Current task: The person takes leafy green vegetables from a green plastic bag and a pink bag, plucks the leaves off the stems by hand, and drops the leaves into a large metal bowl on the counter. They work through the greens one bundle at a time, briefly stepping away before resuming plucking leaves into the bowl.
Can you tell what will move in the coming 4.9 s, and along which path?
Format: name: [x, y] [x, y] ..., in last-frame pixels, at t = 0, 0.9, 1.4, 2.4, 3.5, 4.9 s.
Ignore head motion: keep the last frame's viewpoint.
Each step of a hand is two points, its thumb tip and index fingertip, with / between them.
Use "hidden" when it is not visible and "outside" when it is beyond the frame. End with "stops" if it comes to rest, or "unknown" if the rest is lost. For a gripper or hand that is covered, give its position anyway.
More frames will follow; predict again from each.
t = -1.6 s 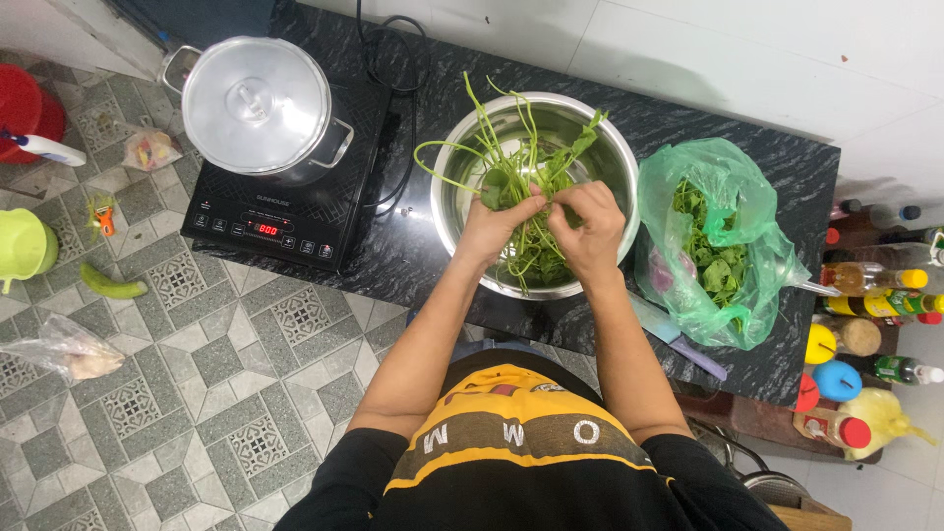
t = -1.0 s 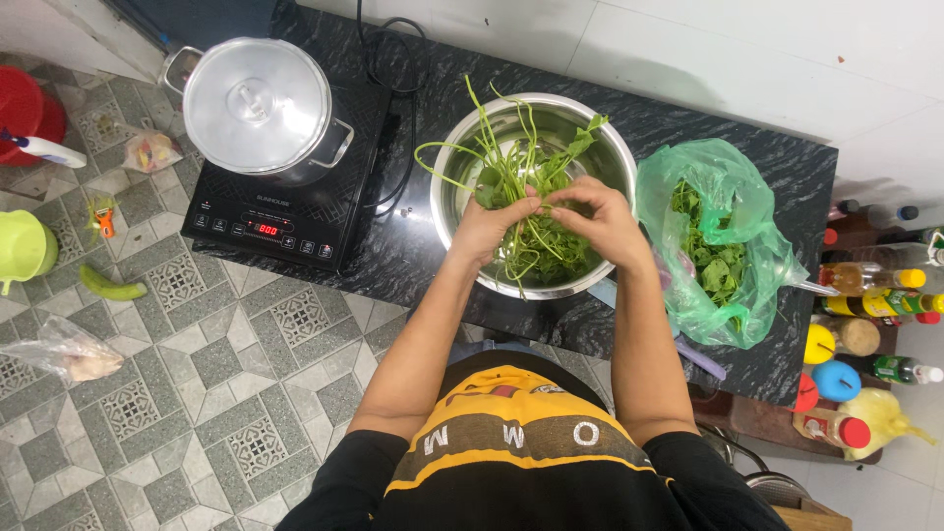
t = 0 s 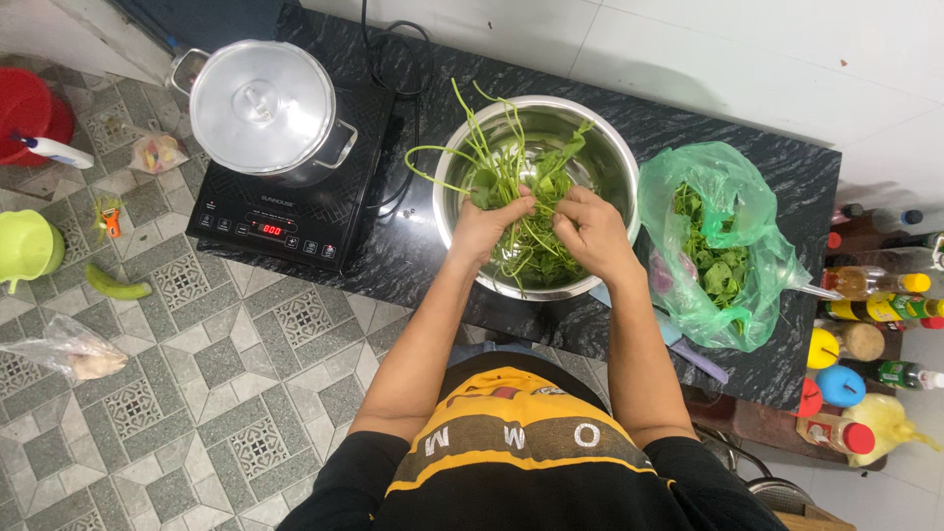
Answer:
bunch of long green stems: [497, 177] [497, 179] [499, 175] [505, 181] [508, 187] [526, 159]
left hand: [530, 202]/[525, 190] [531, 206]/[527, 196] [528, 204]/[527, 194] [527, 207]/[529, 198] [533, 211]/[534, 203] [554, 184]/[551, 172]
right hand: [559, 218]/[559, 220] [572, 181]/[573, 169] [591, 189]/[590, 183] [554, 196]/[551, 181] [556, 202]/[558, 195] [592, 175]/[588, 158]

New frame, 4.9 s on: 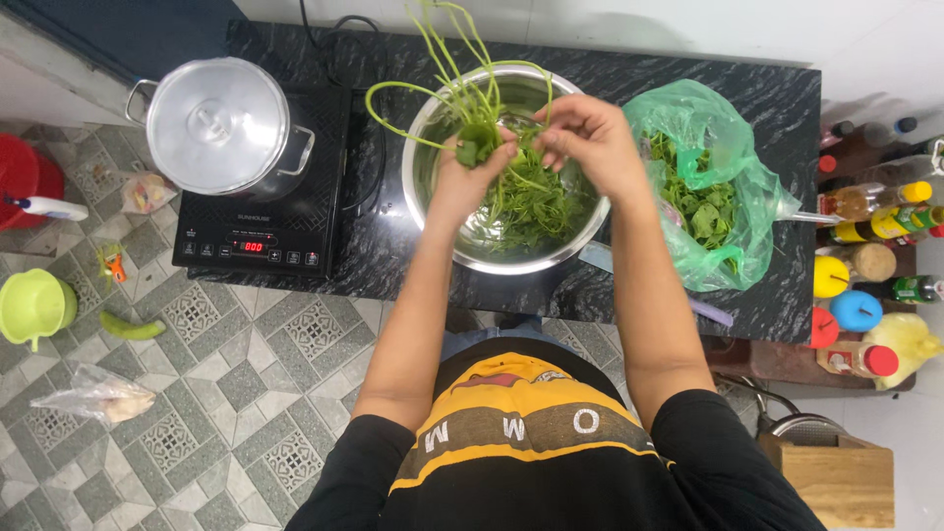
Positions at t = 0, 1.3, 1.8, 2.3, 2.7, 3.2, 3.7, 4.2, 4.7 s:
bunch of long green stems: [479, 130] [672, 152] [633, 156] [626, 151] [723, 109] [718, 103] [746, 24] [700, 166] [570, 309]
pink plastic bag: [671, 217] [689, 210] [765, 174] [751, 167] [804, 155] [755, 160] [815, 148] [905, 182] [737, 281]
left hand: [512, 151]/[508, 140] [694, 185]/[682, 175] [652, 182]/[646, 176] [658, 179]/[646, 169] [755, 148]/[751, 116] [741, 138]/[728, 132] [772, 71]/[763, 62] [733, 237]/[743, 206] [613, 365]/[615, 340]
right hand: [546, 135]/[540, 117] [706, 191]/[707, 190] [798, 141]/[796, 113] [771, 154]/[782, 115] [798, 130]/[802, 103] [741, 197]/[742, 192] [834, 208]/[839, 186] outside [803, 281]/[809, 221]

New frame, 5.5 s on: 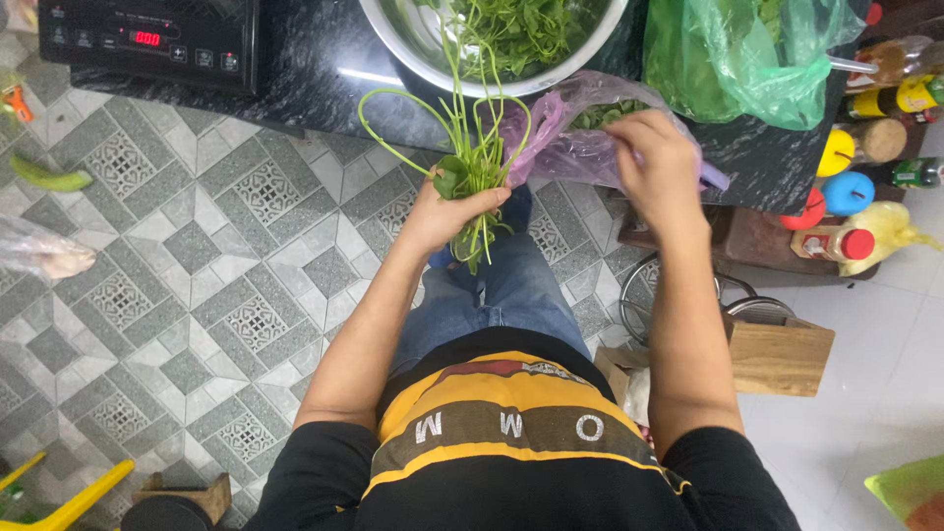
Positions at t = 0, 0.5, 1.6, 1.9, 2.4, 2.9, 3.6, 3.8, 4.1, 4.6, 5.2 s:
bunch of long green stems: [470, 168] [481, 167] [479, 194] [485, 177] [486, 188] [489, 210] outside outside outside outside outside
pink plastic bag: [587, 133] [577, 142] [596, 134] [567, 147] [560, 146] [561, 140] [504, 206] [436, 207] [351, 202] [220, 216] [113, 207]
left hand: [505, 195]/[502, 185] [518, 184]/[512, 177] [521, 210]/[508, 191] [525, 184]/[517, 172] [529, 204]/[517, 178] [532, 223]/[517, 194] outside/[343, 528] outside outside outside outside
right hand: [623, 146]/[616, 127] [595, 201]/[586, 170] [643, 115]/[637, 86] [609, 188]/[580, 167] [624, 164]/[604, 145] [655, 120]/[649, 102] [477, 329]/[377, 251] [323, 411]/[155, 364] [154, 457]/outside outside outside

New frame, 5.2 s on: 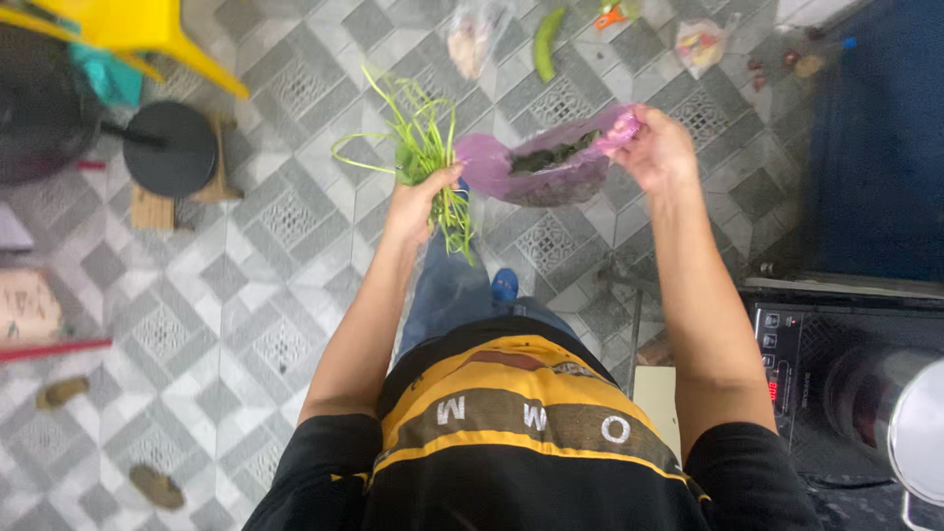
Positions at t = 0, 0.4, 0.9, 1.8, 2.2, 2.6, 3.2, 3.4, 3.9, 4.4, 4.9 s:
bunch of long green stems: [428, 159] outside outside outside hidden hidden hidden hidden hidden hidden hidden
pink plastic bag: [543, 159] [602, 118] [583, 83] [613, 75] [598, 137] [596, 101] [576, 42] stops
left hand: [457, 171]/[454, 164] outside outside outside outside outside outside outside [633, 97]/[661, 48] [622, 495]/[635, 487] outside
right hand: [641, 106]/[630, 111] outside outside outside outside outside outside [586, 5]/[574, 10] [595, 120]/[589, 134] [567, 499]/[606, 499] outside

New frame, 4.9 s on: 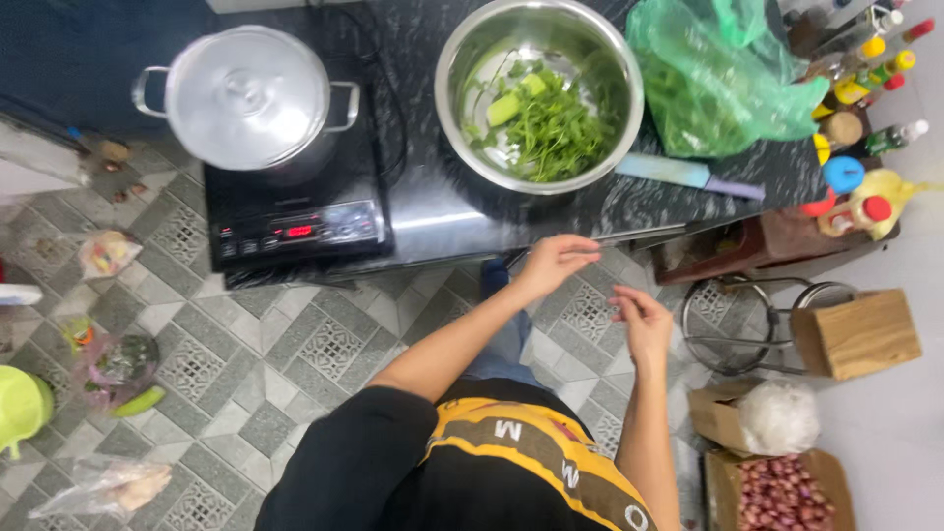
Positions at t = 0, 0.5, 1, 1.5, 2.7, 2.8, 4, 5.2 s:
green plastic bag: [715, 74] [715, 74] [712, 82] [718, 65] [772, 24] [754, 36] [730, 61] [723, 66]
left hand: [587, 259]/[596, 246] [714, 141]/[732, 129] [746, 95]/[753, 80] [727, 26]/[741, 23] [606, 161]/[598, 160] [485, 210]/[478, 219] [757, 87]/[747, 90] [717, 72]/[725, 82]
right hand: [622, 292]/[616, 283] [778, 93]/[780, 77] [704, 150]/[701, 137] [739, 88]/[731, 75] [757, 94]/[748, 80] [788, 62]/[784, 51] [783, 82]/[789, 76] [752, 64]/[749, 45]

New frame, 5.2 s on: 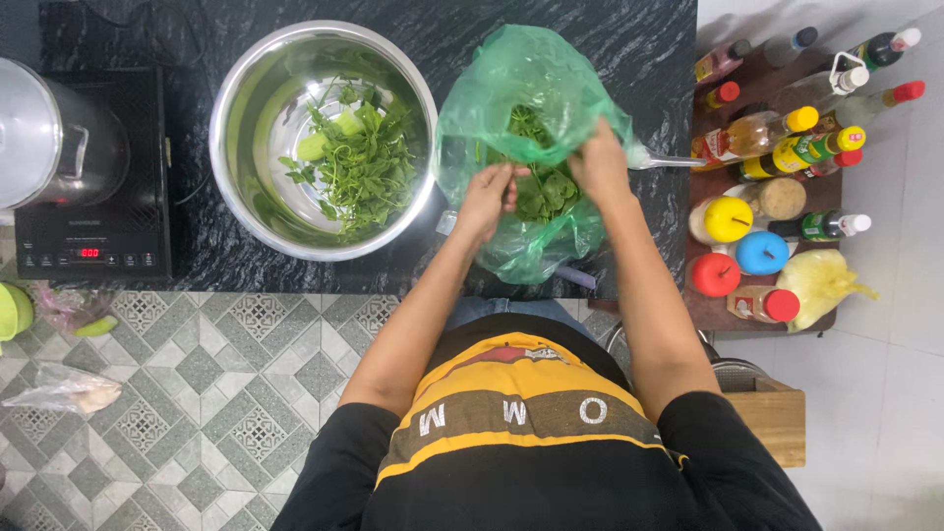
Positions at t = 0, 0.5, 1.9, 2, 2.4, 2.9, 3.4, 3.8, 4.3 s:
small leafy green sprig: hidden hidden [511, 187] [509, 187] [500, 194] [458, 184] [378, 154] [326, 145] [316, 141]
left hand: [515, 157]/[533, 167] [519, 144]/[521, 148] [520, 200]/[520, 196] [518, 200]/[517, 195] [508, 204]/[510, 201] [467, 197]/[468, 193] [387, 166]/[389, 160] [344, 152]/[347, 148] [324, 146]/[326, 142]
right hand: [569, 149]/[566, 125] [545, 167]/[542, 154] [530, 196]/[527, 184] [528, 196]/[527, 184] [519, 200]/[522, 196] [484, 199]/[484, 196] [437, 133]/[438, 133] [365, 155]/[364, 150] [359, 164]/[361, 159]

